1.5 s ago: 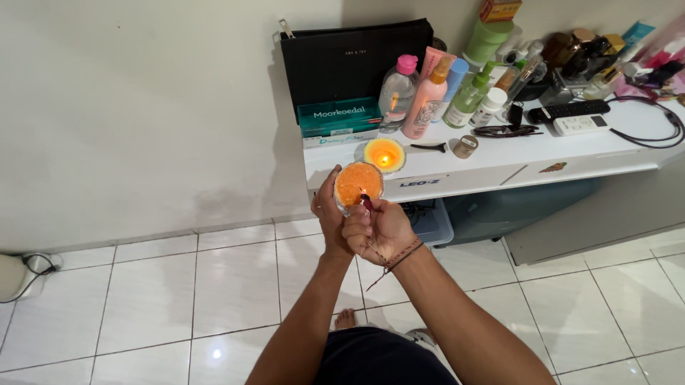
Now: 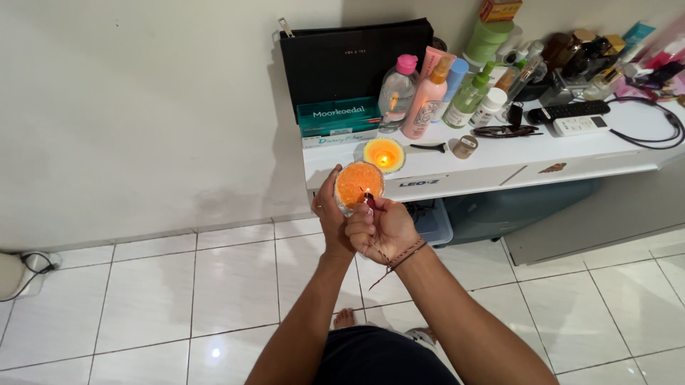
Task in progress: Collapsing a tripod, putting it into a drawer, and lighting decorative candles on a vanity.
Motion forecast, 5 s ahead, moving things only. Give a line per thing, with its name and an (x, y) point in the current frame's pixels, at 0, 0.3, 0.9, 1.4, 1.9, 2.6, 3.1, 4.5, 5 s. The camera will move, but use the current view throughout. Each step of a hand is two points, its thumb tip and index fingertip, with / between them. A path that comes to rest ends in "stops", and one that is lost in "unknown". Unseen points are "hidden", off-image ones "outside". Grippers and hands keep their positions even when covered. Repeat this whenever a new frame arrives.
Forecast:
orange candle in glass holder: (359, 184) (360, 184) (360, 182) (360, 182) (360, 183) (362, 183) (348, 174) (367, 186) (373, 186)
red lighter: (370, 200) (368, 200) (368, 200) (369, 200) (370, 201) (366, 209) (411, 228) (415, 191) (417, 191)
left hand: (367, 199)/(336, 173) (365, 197)/(337, 172) (365, 196)/(337, 172) (367, 196)/(337, 171) (367, 196)/(337, 171) (362, 195)/(339, 170) (367, 190)/(337, 164) (345, 184)/(374, 179) (352, 181)/(382, 180)
right hand: (369, 200)/(373, 210) (367, 200)/(370, 209) (369, 200)/(370, 210) (369, 200)/(370, 210) (370, 201)/(372, 211) (373, 193)/(366, 215) (419, 213)/(407, 228) (416, 183)/(421, 208) (420, 173)/(415, 202)

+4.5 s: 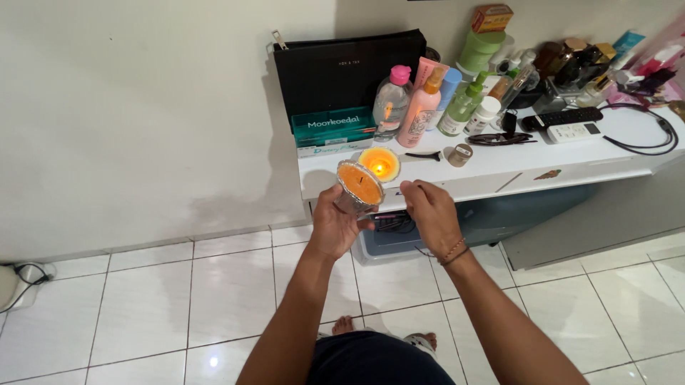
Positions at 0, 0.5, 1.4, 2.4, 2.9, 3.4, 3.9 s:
orange candle in glass holder: (359, 187) (365, 187) (373, 190) stops
left hand: (337, 185)/(366, 181) (344, 183)/(373, 182) (349, 173)/(385, 190) stops
right hand: (406, 183)/(411, 208) (410, 174)/(406, 203) (412, 179)/(419, 178) (401, 184)/(414, 183) stops

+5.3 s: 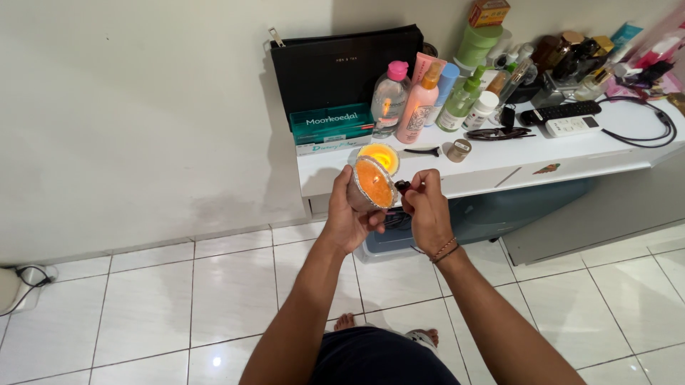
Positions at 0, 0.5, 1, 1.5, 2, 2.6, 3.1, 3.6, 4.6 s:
orange candle in glass holder: (371, 184) (365, 197) (355, 201) (364, 201) (352, 197) (345, 184) (341, 175) (335, 172) (331, 173)
red lighter: (405, 188) (401, 200) (394, 218) (402, 210) (392, 213) (392, 213) (401, 217) (399, 221) (393, 223)
left hand: (344, 167)/(385, 184) (336, 186)/(379, 196) (326, 195)/(366, 197) (338, 209)/(361, 201) (371, 221)/(357, 183) (370, 199)/(329, 171) (360, 193)/(322, 164) (354, 191)/(314, 166) (345, 198)/(304, 167)
right hand: (413, 193)/(416, 188) (396, 205)/(392, 207) (377, 226)/(379, 202) (376, 217)/(383, 191) (376, 215)/(375, 194) (376, 214)/(375, 215) (379, 216)/(383, 223) (380, 221)/(378, 225) (377, 225)/(376, 221)

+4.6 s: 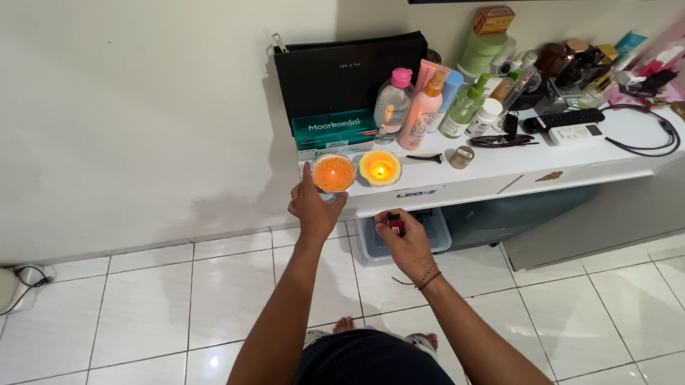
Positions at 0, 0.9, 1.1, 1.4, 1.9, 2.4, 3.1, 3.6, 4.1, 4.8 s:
red lighter: (395, 225) (395, 226) (395, 224) (392, 220) (383, 234) (412, 236) hidden hidden (543, 122) (636, 171)
black TV remote: (563, 120) (563, 120) (563, 120) (563, 120) (563, 120) (563, 120) (563, 120) (543, 121) (583, 106) (627, 143)
left hand: (347, 198)/(306, 165) (349, 196)/(313, 167) (343, 203)/(307, 168) (311, 213)/(287, 193) (376, 249)/(378, 228) (415, 232)/(416, 236) (542, 139)/(544, 123) (509, 128)/(511, 124) (543, 130)/(543, 115) (684, 196)/(644, 178)
right hand: (379, 226)/(378, 222) (378, 228)/(377, 225) (379, 227)/(380, 222) (383, 224)/(380, 223) (383, 239)/(377, 235) (424, 246)/(419, 243) (615, 139)/(567, 143) (591, 135)/(555, 139) (570, 143)/(556, 145) (654, 123)/(619, 127)

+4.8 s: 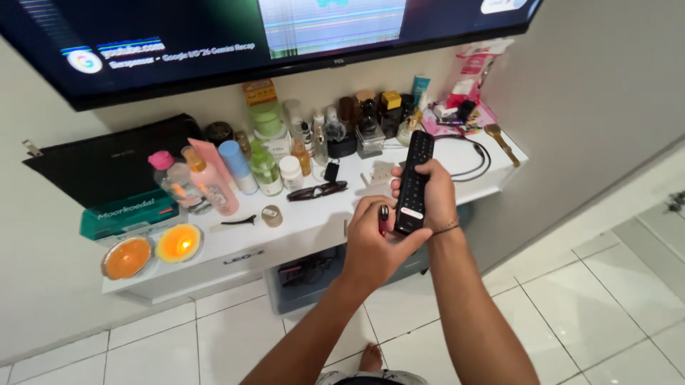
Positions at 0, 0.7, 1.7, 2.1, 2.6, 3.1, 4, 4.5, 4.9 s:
red lighter: (383, 219) (378, 361) outside outside outside outside outside outside outside
black TV remote: (414, 182) (425, 280) outside outside outside outside outside outside outside
left hand: (426, 234)/(389, 225) (406, 342)/(398, 351) outside outside outside outside outside outside outside
right hand: (421, 164)/(397, 171) (431, 260)/(411, 253) outside outside outside outside outside outside outside

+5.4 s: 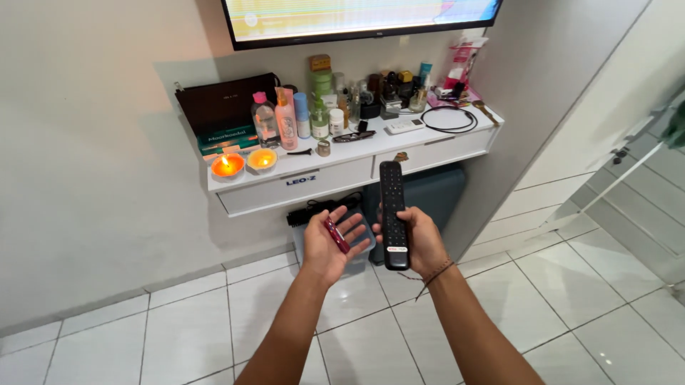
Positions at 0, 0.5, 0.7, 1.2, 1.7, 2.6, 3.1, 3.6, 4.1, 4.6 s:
red lighter: (336, 235) (348, 226) (361, 208) (373, 146) (359, 122) (368, 128) (388, 134) (410, 140) (431, 134) (432, 135)
black TV remote: (394, 215) (393, 207) (398, 188) (405, 133) (400, 116) (397, 129) (399, 123) stops
left hand: (325, 212)/(343, 207) (343, 200)/(357, 216) (359, 182)/(363, 203) (389, 139)/(385, 148) (367, 116)/(367, 122) (373, 127)/(373, 137) (384, 128)/(383, 125) (416, 141)/(417, 137) (432, 133)/(428, 133) (435, 135)/(427, 134)
right hand: (402, 212)/(382, 207) (399, 203)/(395, 209) (403, 184)/(400, 190) (409, 138)/(408, 142) (427, 110)/(426, 112) (422, 123)/(421, 127) (416, 124)/(410, 128) (418, 141)/(416, 144) (447, 114)/(445, 111) (443, 110)/(442, 105)

